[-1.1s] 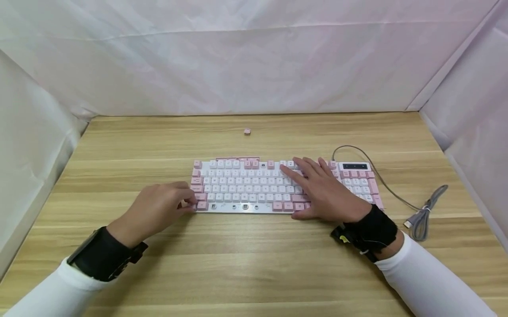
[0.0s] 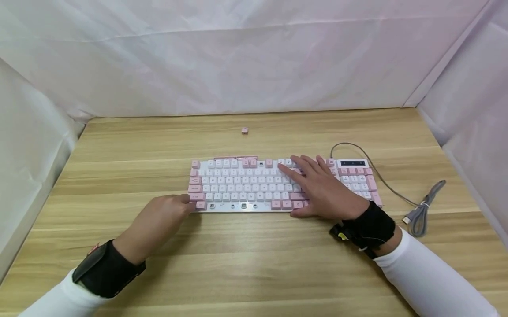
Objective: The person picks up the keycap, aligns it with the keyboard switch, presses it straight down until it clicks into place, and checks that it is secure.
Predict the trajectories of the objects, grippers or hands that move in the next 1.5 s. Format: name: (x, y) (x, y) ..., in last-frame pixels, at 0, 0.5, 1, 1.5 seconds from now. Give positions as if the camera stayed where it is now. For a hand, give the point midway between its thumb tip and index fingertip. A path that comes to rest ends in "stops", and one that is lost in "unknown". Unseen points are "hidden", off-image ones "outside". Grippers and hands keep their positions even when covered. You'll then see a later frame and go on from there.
left hand: (187, 213) (192, 213) (204, 193) (229, 155)

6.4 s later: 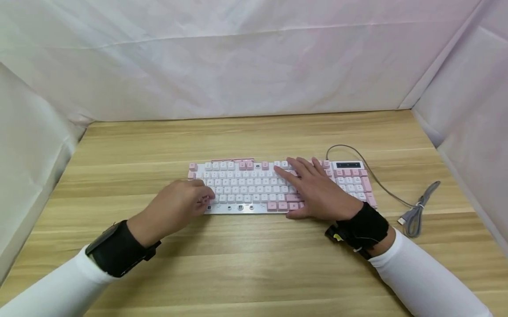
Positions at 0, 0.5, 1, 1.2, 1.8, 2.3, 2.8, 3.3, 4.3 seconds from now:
left hand: (209, 204) (206, 211) stops

